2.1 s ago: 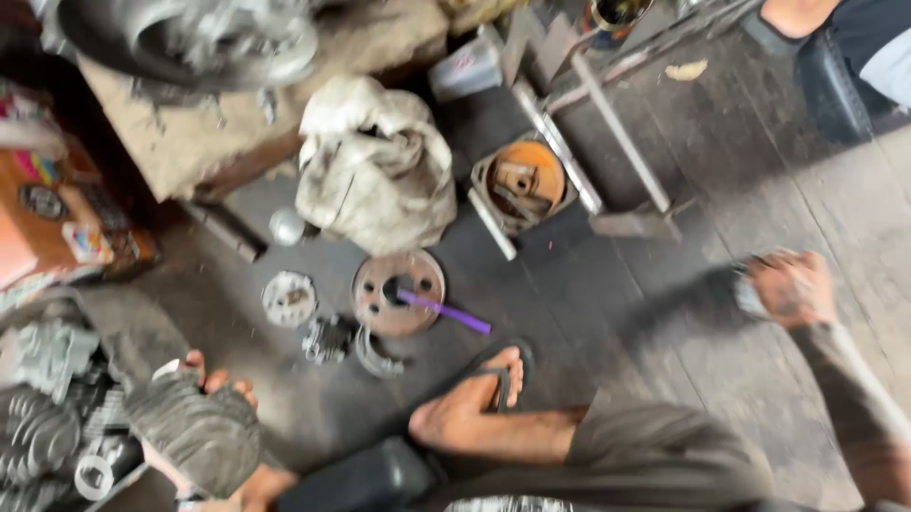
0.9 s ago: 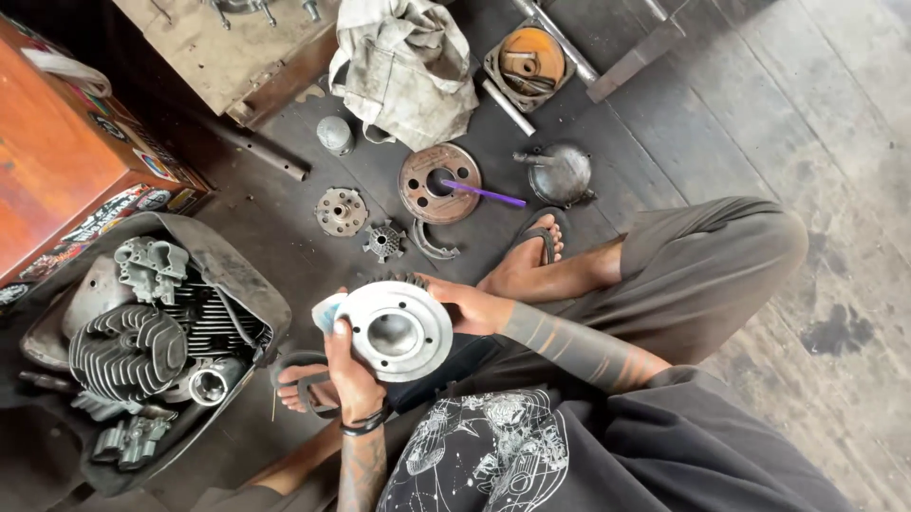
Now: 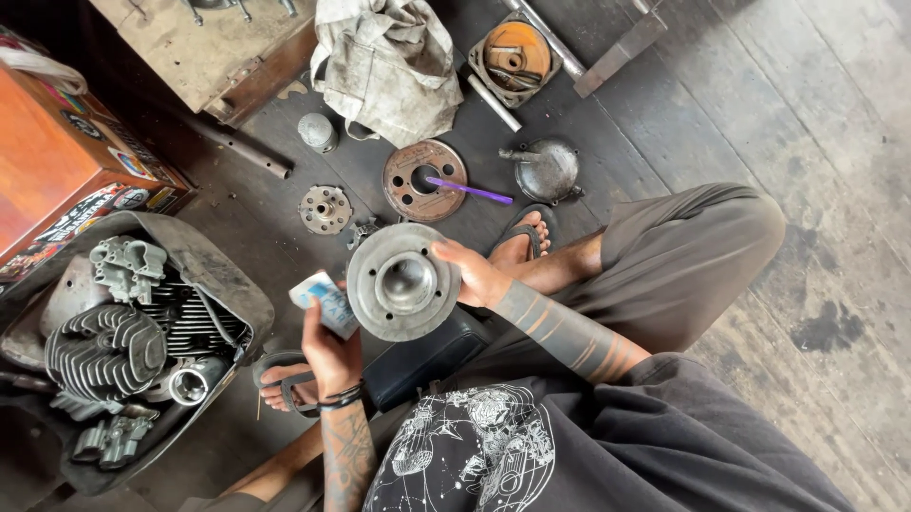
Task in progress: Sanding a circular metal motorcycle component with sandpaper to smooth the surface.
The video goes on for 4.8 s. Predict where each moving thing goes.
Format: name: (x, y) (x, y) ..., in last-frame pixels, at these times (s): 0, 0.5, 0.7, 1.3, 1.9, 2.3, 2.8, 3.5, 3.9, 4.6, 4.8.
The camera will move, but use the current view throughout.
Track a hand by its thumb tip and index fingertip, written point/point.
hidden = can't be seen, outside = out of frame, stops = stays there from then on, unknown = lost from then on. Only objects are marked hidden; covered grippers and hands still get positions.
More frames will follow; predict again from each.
round finned metal cylinder head: (403, 282) (410, 246) (403, 254) (383, 287) (394, 296) (382, 287) (373, 289) (432, 247) (411, 270) (353, 278) (344, 263)
red sandpaper with printed white backing: (325, 303) (356, 310) (374, 320) (363, 336) (372, 342) (377, 329) (384, 297) (480, 189) (450, 218) (465, 176) (434, 171)
left hand: (304, 299)/(325, 281) (354, 328)/(358, 277) (365, 333)/(370, 293) (360, 330)/(363, 322) (364, 339)/(378, 318) (374, 322)/(375, 318) (350, 324)/(351, 291) (355, 309)/(316, 265) (352, 292)/(385, 259) (283, 319)/(319, 271) (279, 313)/(316, 260)
right hand: (427, 246)/(409, 233) (442, 227)/(433, 207) (434, 240)/(427, 212) (420, 284)/(403, 237) (408, 284)/(392, 235) (369, 340)/(368, 301) (387, 297)/(398, 294) (474, 234)/(484, 231) (451, 226)/(442, 198) (485, 196)/(471, 141) (465, 175)/(409, 130)

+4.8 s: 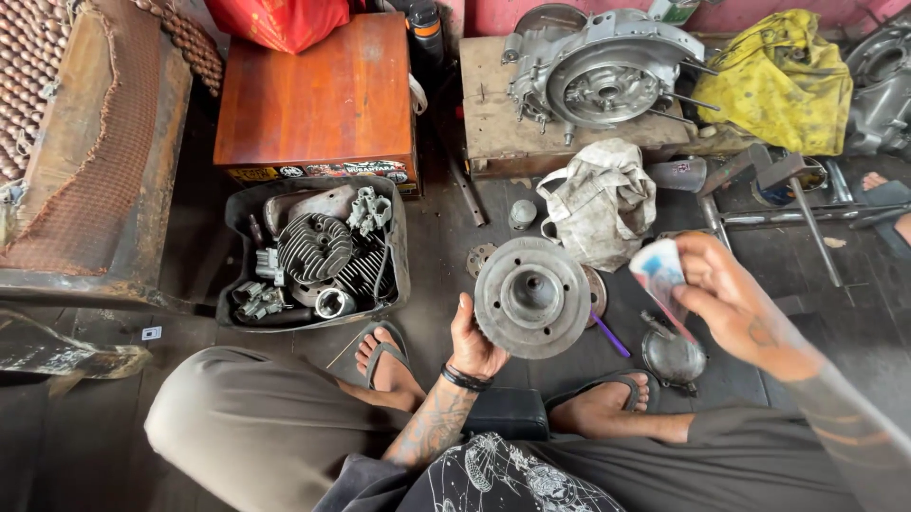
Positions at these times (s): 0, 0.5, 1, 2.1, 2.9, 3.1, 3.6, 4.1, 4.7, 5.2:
round finned metal cylinder head: (531, 297) (565, 206) (575, 270) (576, 281) (575, 276) (574, 280) (580, 280) (585, 286) (579, 278) (573, 279)
red sandpaper with printed white backing: (662, 282) (719, 245) (643, 301) (610, 305) (606, 294) (624, 311) (622, 306) (621, 290) (606, 294) (615, 311)
left hand: (466, 296)/(512, 282) (483, 217)/(527, 194) (508, 276)/(547, 248) (554, 290)/(558, 253) (552, 291)/(553, 252) (569, 316)/(557, 255) (567, 315)/(562, 261) (543, 285)/(566, 256) (550, 282)/(556, 255) (567, 302)/(557, 255)
right hand: (681, 299)/(668, 247) (731, 239)/(708, 213) (661, 332)/(619, 288) (618, 331)/(614, 326) (631, 310)/(599, 282) (631, 330)/(634, 327) (635, 334)/(621, 342) (632, 322)/(599, 287) (630, 315)/(612, 299) (617, 335)/(600, 326)

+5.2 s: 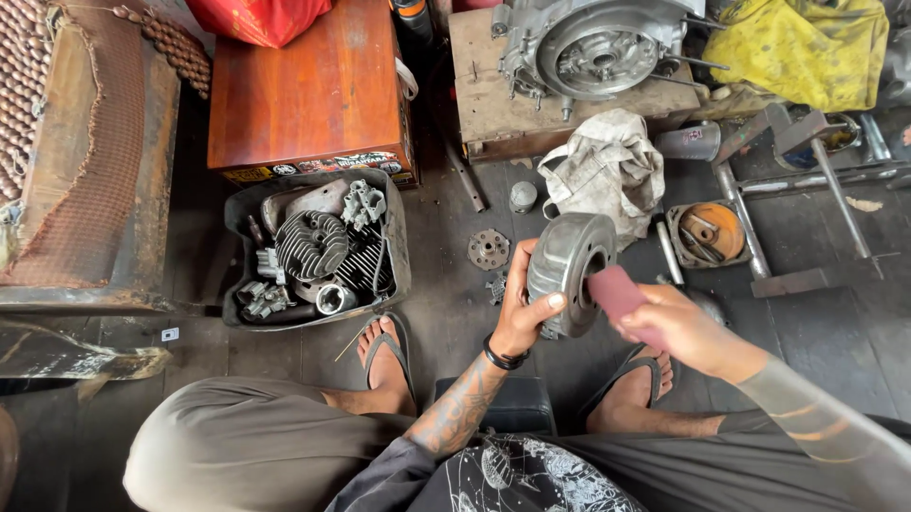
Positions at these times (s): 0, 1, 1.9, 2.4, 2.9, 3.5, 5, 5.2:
round finned metal cylinder head: (572, 273) (577, 280) (572, 278) (582, 291) (576, 292) (576, 313) (568, 286) (564, 283)
red sandpaper with printed white backing: (622, 302) (627, 310) (621, 312) (619, 324) (655, 315) (714, 325) (632, 313) (613, 323)
left hand: (566, 297)/(556, 248) (560, 298)/(557, 253) (546, 296)/(546, 248) (545, 307)/(553, 267) (526, 309)/(549, 268) (500, 313)/(538, 256) (549, 356)/(546, 251) (557, 354)/(548, 251)
right hand: (624, 327)/(607, 317) (634, 322)/(620, 320) (630, 322)/(614, 319) (628, 348)/(620, 352) (681, 340)/(644, 337) (717, 362)/(685, 297) (626, 335)/(602, 298) (612, 346)/(585, 306)

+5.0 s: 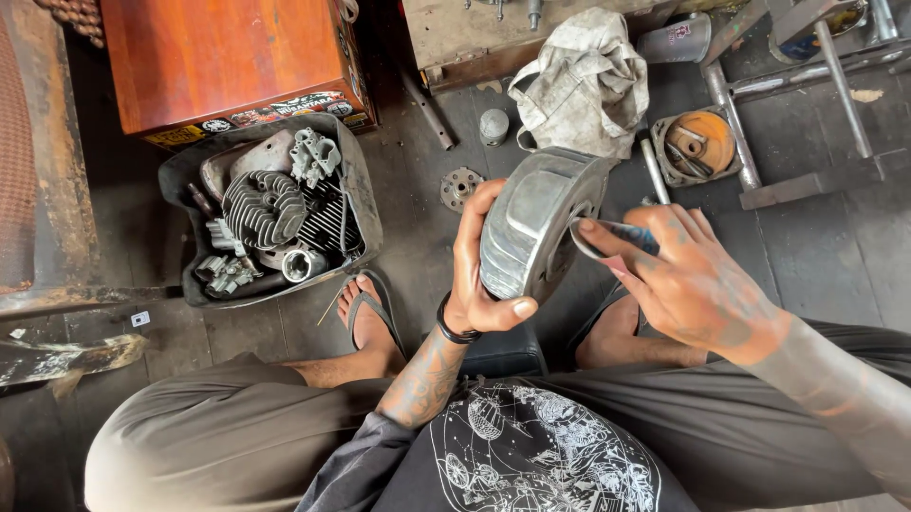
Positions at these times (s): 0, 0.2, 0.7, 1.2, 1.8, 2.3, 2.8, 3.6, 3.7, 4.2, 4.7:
round finned metal cylinder head: (541, 223) (538, 219) (536, 216) (539, 210) (541, 210) (543, 213) (545, 214) (429, 216) (425, 226) (424, 232) (424, 235)
red sandpaper with printed white backing: (615, 245) (596, 257) (585, 252) (579, 237) (583, 235) (576, 241) (584, 247) (665, 217) (653, 226) (627, 238) (616, 234)
left hand: (526, 304)/(515, 185) (535, 299)/(517, 185) (515, 287)/(488, 185) (526, 281)/(502, 178) (519, 274)/(501, 178) (518, 275)/(497, 176) (528, 281)/(501, 182) (414, 213)/(408, 194) (415, 218)/(403, 205) (420, 235)/(398, 219) (419, 240)/(391, 227)
right hand: (610, 269)/(581, 232) (596, 282)/(565, 242) (588, 279)/(554, 259) (581, 258)/(552, 223) (609, 231)/(559, 205) (595, 253)/(558, 212) (580, 264)/(562, 235) (676, 241)/(648, 217) (667, 243)/(643, 220) (654, 253)/(665, 223) (636, 250)/(641, 224)

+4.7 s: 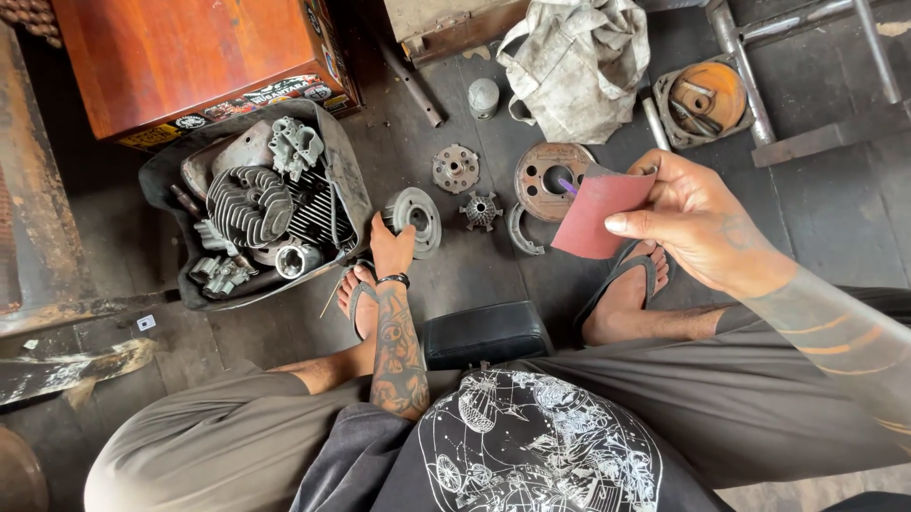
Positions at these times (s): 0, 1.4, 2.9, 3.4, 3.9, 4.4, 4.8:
red sandpaper with printed white backing: (601, 212) (570, 205) (610, 247) (590, 232) (603, 218) stops
left hand: (409, 226)/(380, 215) (570, 245)/(568, 212) (613, 292)/(581, 186) (592, 262)/(569, 203) (592, 263)/(559, 194) (581, 244)/(553, 198) (576, 239)/(551, 207)
right hand: (623, 228)/(627, 200) (569, 243)/(594, 164) (587, 300)/(616, 197) (597, 293)/(608, 187) (621, 258)/(609, 199) (617, 260)/(616, 218) (609, 258)/(618, 232)

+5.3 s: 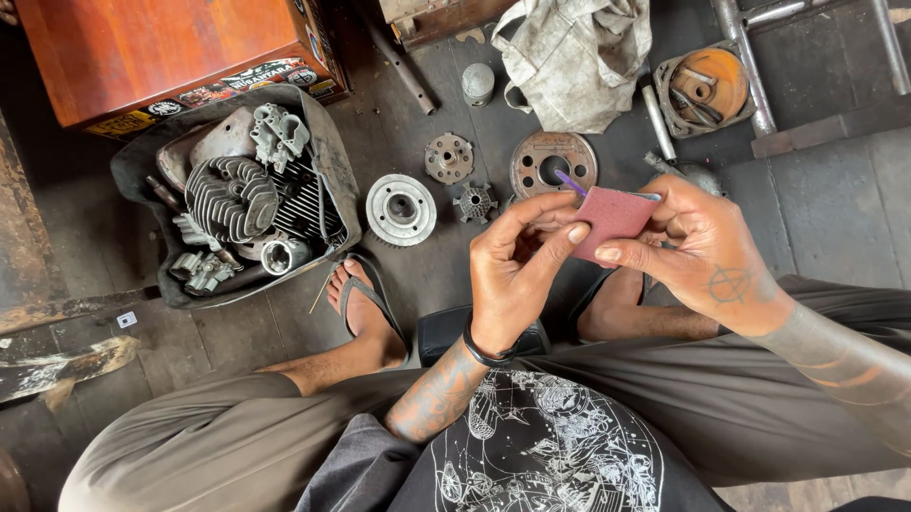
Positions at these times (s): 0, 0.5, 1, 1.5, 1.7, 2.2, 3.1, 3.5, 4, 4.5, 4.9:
red sandpaper with printed white backing: (612, 225) (608, 221) (610, 223) (606, 209) (602, 210) (602, 262) (602, 225) (599, 225) (615, 231) (623, 238) (622, 244)
left hand: (580, 235)/(569, 201) (580, 233)/(574, 199) (583, 234)/(576, 202) (584, 236)/(577, 193) (577, 233)/(577, 216) (570, 259)/(576, 245) (589, 241)/(583, 209) (589, 240)/(582, 220) (594, 239)/(592, 217) (596, 241)/(596, 226) (601, 250)/(603, 238)
right hand: (613, 259)/(626, 228) (618, 246)/(630, 236) (641, 216)/(640, 226) (640, 210)/(642, 217) (642, 206)/(638, 192) (619, 298)/(583, 258) (644, 214)/(605, 226) (641, 227)/(620, 225) (641, 232)/(634, 212) (642, 230)/(642, 230) (647, 240)/(643, 238)

